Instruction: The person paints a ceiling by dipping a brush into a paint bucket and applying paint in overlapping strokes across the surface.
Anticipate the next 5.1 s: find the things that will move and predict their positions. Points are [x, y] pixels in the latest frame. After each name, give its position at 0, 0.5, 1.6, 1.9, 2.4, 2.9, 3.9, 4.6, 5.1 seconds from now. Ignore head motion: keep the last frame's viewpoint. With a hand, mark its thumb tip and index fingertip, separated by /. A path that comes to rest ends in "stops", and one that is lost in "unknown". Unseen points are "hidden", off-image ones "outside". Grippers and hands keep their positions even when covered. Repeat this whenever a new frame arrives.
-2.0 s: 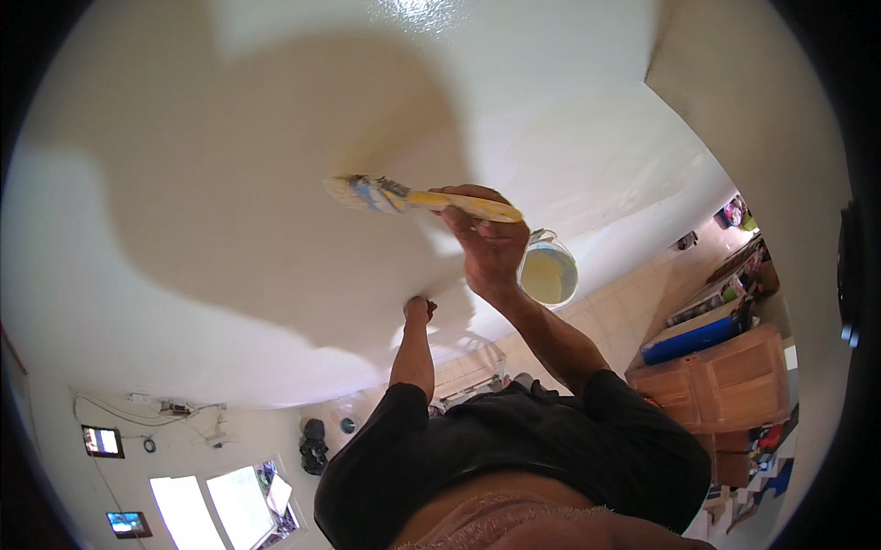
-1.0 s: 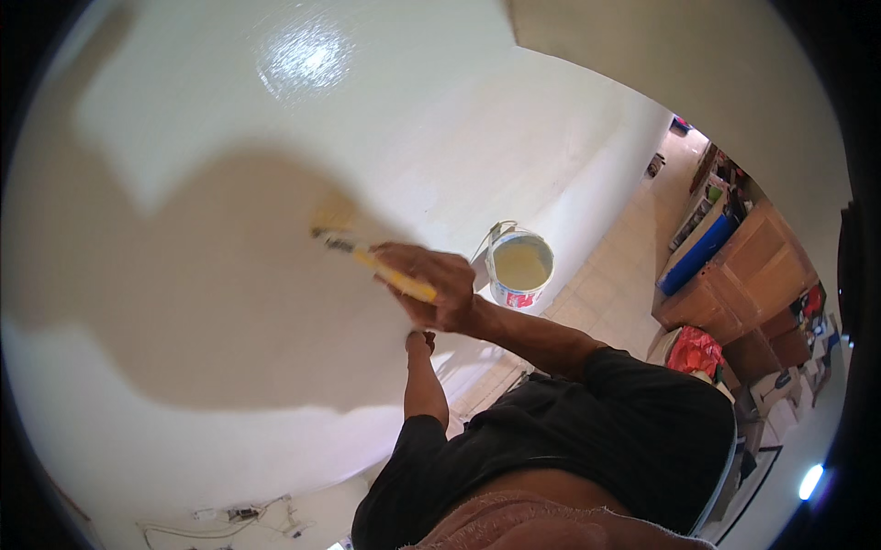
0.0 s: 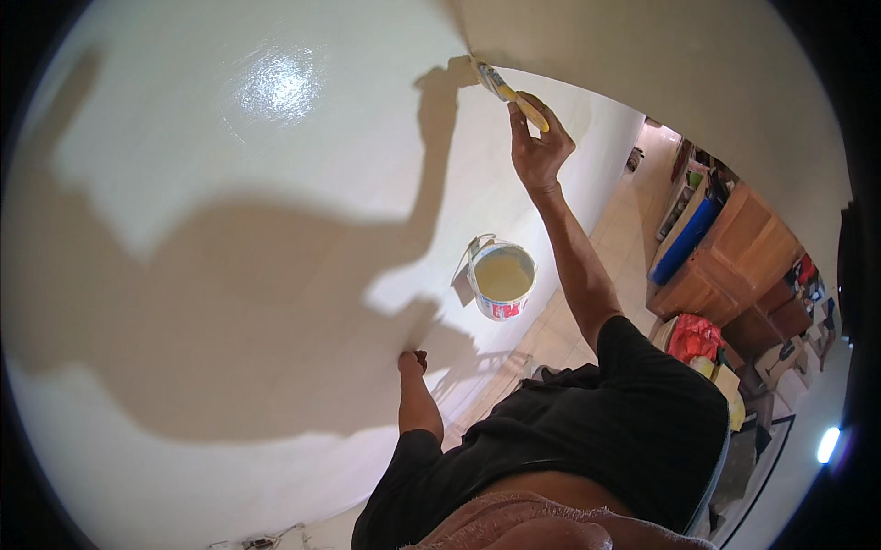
paintbrush with yellow handle: [508, 94] [332, 282] [392, 191] [314, 321] [524, 126] [531, 229] [500, 271] [500, 264] [510, 260]
left hand: [409, 350]/[416, 349] [406, 348]/[413, 348] [409, 349]/[415, 349] [411, 343]/[418, 344] [414, 341]/[423, 343] [436, 351]/[431, 355] [407, 360]/[415, 357] [431, 350]/[424, 357] [416, 336]/[424, 340]
right hand: [517, 108]/[523, 98] [361, 304]/[353, 279] [415, 216]/[415, 194] [343, 330]/[334, 308] [548, 140]/[546, 133] [545, 225]/[546, 231] [501, 276]/[505, 271] [504, 262]/[507, 260] [514, 258]/[517, 257]

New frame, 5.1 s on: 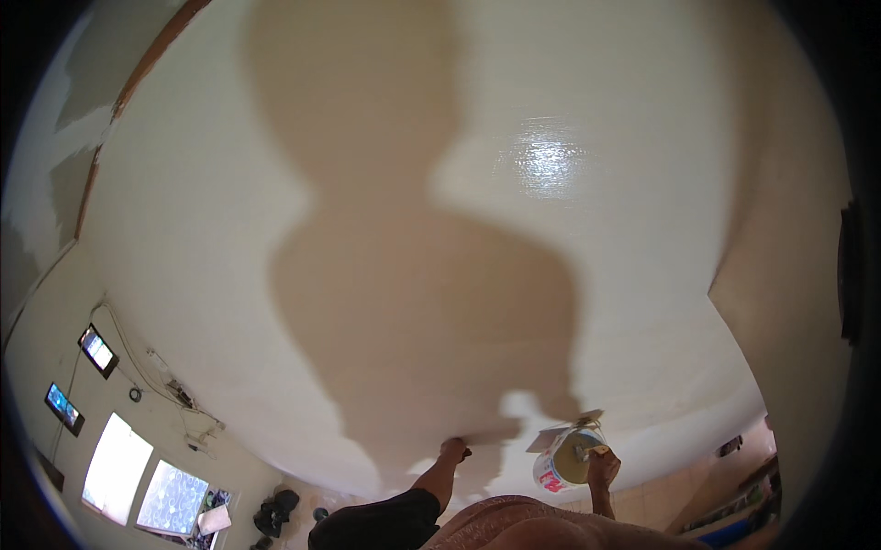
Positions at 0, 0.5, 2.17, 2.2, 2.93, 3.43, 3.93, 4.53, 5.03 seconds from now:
paintbrush with yellow handle: [591, 451] [578, 448] [575, 461] [575, 461] [586, 444] [583, 456] [588, 442] [590, 457] [580, 436]
left hand: [469, 436]/[470, 443] [448, 438]/[448, 447] [452, 440]/[458, 443] [452, 440]/[458, 443] [453, 440]/[459, 443] [453, 440]/[459, 444] [460, 455]/[461, 455] [475, 456]/[466, 453] [446, 437]/[451, 442]
right hand: [594, 452]/[596, 453] [574, 449]/[581, 453] [578, 459]/[579, 461] [576, 460]/[577, 463] [589, 450]/[591, 442] [580, 453]/[578, 454] [586, 452]/[590, 442] [594, 449]/[592, 452] [580, 444]/[584, 435]

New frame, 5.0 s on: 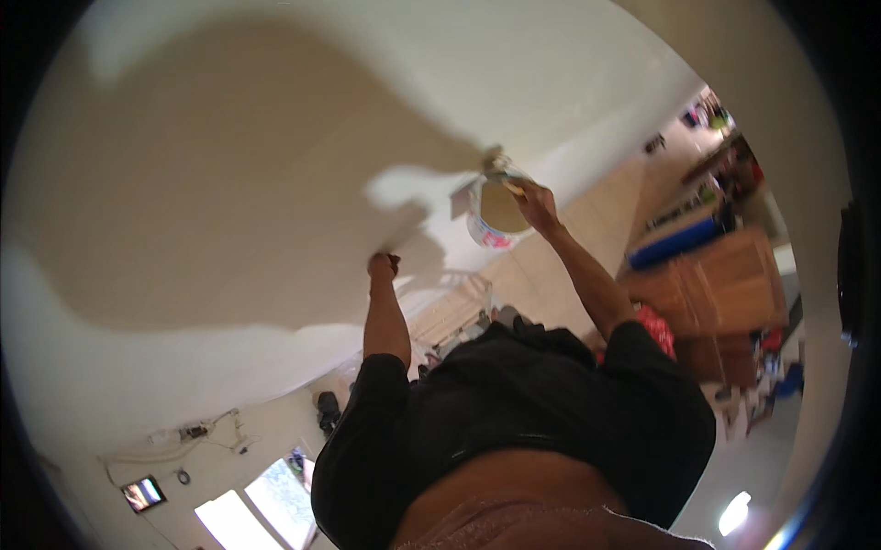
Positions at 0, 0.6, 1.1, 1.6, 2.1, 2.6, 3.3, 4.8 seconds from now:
paintbrush with yellow handle: [507, 183] [521, 203] [532, 190] [537, 205] [513, 185] [519, 198] [519, 213] hidden
left hand: [380, 250]/[389, 251] [390, 246]/[396, 247] [415, 251]/[408, 255] [417, 245]/[407, 248] [389, 249]/[395, 250] [388, 249]/[395, 248] [404, 255]/[400, 257] [413, 239]/[412, 242]
right hand: [512, 192]/[510, 180] [526, 195]/[525, 196] [529, 196]/[529, 192] [529, 193]/[530, 196] [525, 196]/[524, 185] [521, 195]/[520, 192] [522, 210]/[527, 208] unknown

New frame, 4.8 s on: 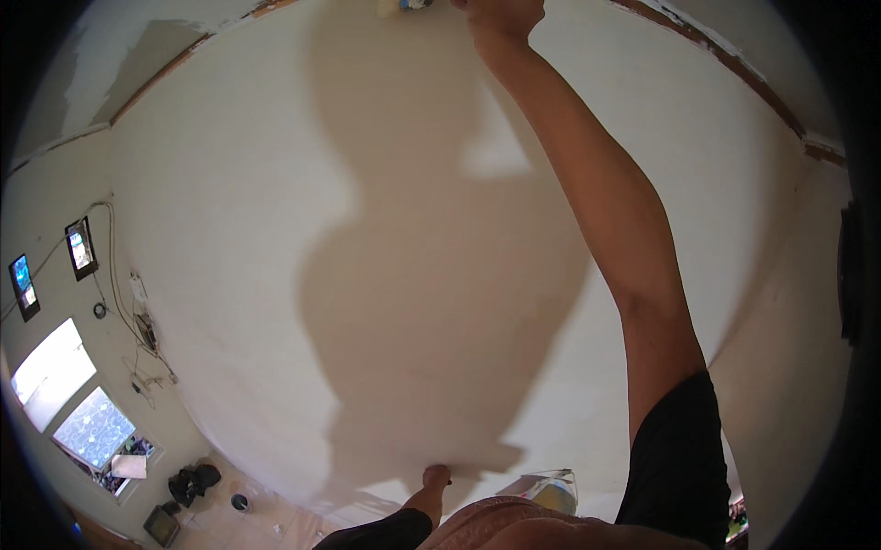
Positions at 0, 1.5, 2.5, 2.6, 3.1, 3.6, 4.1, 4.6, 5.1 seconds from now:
paintbrush with yellow handle: [435, 3] [648, 17] outside outside [684, 42] outside [500, 18] [697, 52] outside
right hand: outside [684, 20]/[676, 21] outside outside [699, 36]/[702, 37] outside outside/[514, 20] [702, 31]/[703, 53] [355, 7]/[360, 9]

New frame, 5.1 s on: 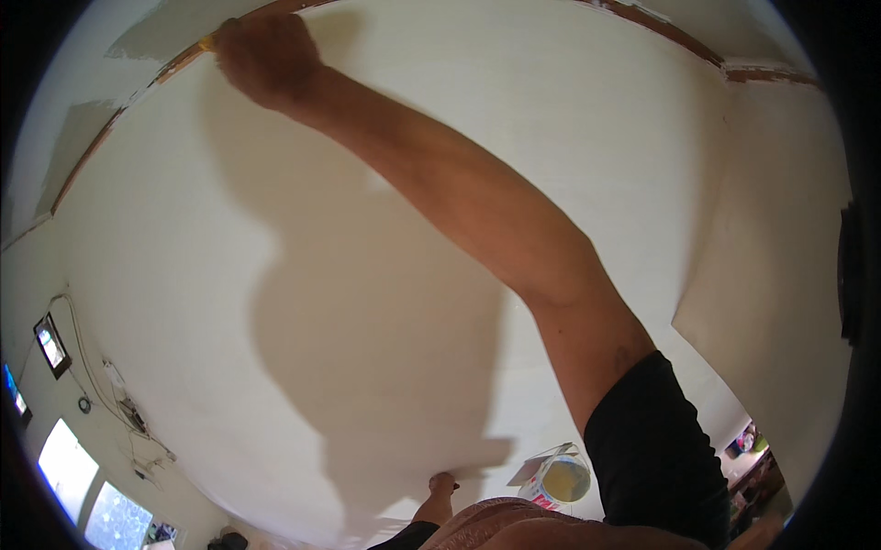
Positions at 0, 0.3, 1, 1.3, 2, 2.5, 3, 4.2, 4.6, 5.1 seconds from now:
paintbrush with yellow handle: [220, 41] [378, 26] [266, 13] outside [716, 112] [654, 387] [582, 473] [562, 474] [568, 478] [571, 476]
left hand: [451, 485]/[448, 485] [447, 486]/[443, 484] [451, 484]/[446, 483] [453, 478]/[449, 483] [447, 486]/[439, 486] [448, 496]/[440, 496] [423, 483]/[430, 485] [418, 495]/[417, 496] [444, 491]/[435, 491] [449, 490]/[439, 493]
right hand: [235, 54]/[240, 54] [388, 2]/[394, 14] [278, 22]/[283, 22] [242, 3]/outside [749, 123]/[741, 118] [683, 382]/[673, 382] [585, 472]/[585, 475] [558, 476]/[567, 472] [568, 476]/[569, 478] [570, 477]/[574, 477]

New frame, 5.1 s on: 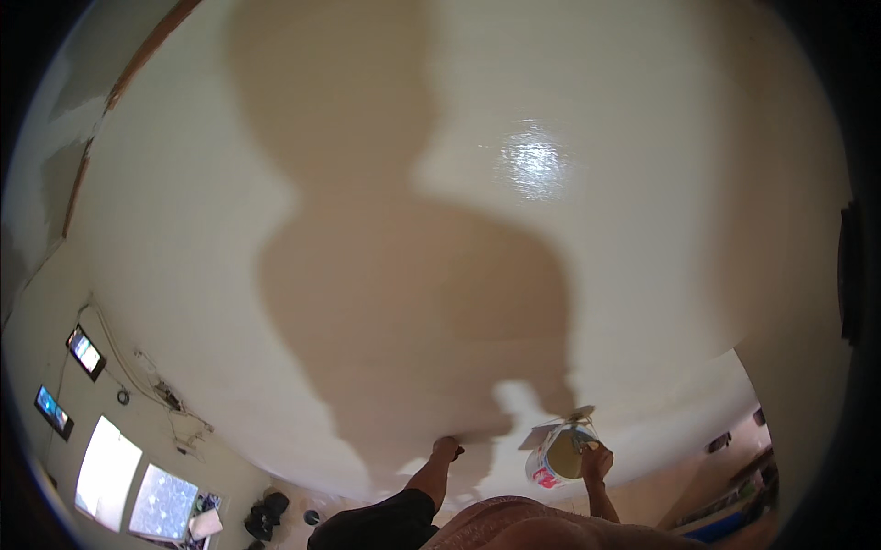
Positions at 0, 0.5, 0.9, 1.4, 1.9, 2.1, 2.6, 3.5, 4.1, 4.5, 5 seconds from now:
paintbrush with yellow handle: [585, 446] [576, 455] [580, 439] [578, 447] [572, 449] [576, 439] [573, 456] [582, 449] [622, 374] [293, 74] [219, 54]
left hand: [464, 449]/[455, 451] [457, 438]/[458, 445] [441, 439]/[447, 441] [439, 440]/[444, 440] [442, 439]/[446, 440] [443, 438]/[449, 439] [441, 438]/[447, 440] [457, 449]/[455, 451] [468, 448]/[460, 448] [467, 438]/[464, 443] [465, 436]/[463, 442]
right hand: [583, 447]/[589, 446] [575, 454]/[579, 452] [579, 445]/[582, 439] [576, 447]/[580, 448] [572, 448]/[574, 449] [573, 445]/[576, 435] [570, 450]/[569, 455] [574, 451]/[581, 438] [647, 383]/[640, 378] [329, 54]/[338, 52] [230, 32]/[245, 48]

